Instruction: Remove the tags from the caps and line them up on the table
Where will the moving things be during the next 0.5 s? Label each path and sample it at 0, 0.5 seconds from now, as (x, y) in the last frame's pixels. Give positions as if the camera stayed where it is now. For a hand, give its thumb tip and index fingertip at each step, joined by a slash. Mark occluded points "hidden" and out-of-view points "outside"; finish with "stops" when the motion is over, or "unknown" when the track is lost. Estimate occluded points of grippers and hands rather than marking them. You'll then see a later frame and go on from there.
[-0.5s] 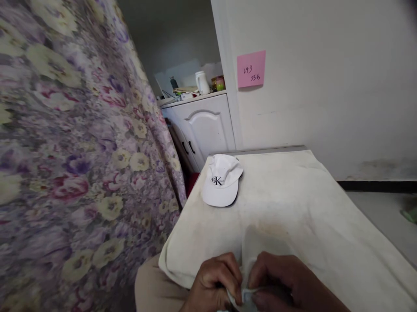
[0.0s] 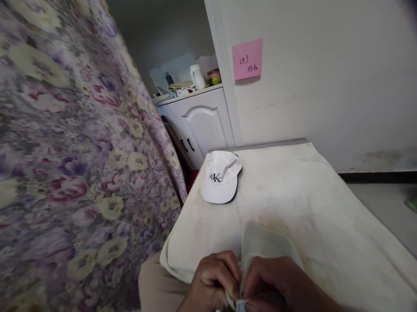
left hand: (238, 306)/(233, 310) (247, 306)/(240, 311)
right hand: (246, 311)/(251, 311) outside

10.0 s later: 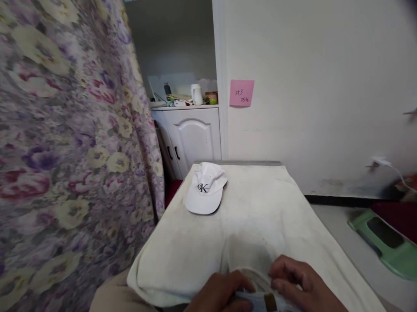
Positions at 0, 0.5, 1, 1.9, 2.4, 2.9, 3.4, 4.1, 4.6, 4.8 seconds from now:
pale blue-grey baseball cap: (253, 274) (244, 271) (243, 274) (248, 276) (246, 277) (249, 275) stops
right hand: (271, 286)/(273, 288) (251, 295)/(246, 280) (252, 287)/(253, 283) (258, 286)/(264, 294) (253, 280)/(257, 293) (253, 282)/(267, 296) (257, 280)/(266, 295) (260, 286)/(266, 292) (263, 300)/(268, 302) (261, 296)/(266, 299)

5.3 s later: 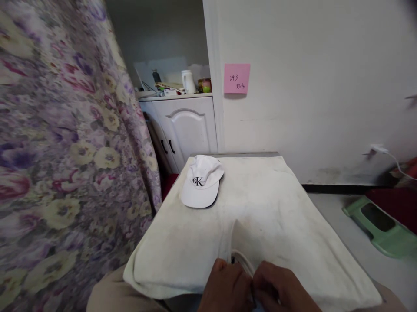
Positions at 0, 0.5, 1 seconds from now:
left hand: (248, 287)/(249, 291) (249, 290)/(251, 294) (252, 299)/(249, 286)
right hand: (261, 298)/(261, 297) (266, 300)/(262, 295) (259, 291)/(257, 288)

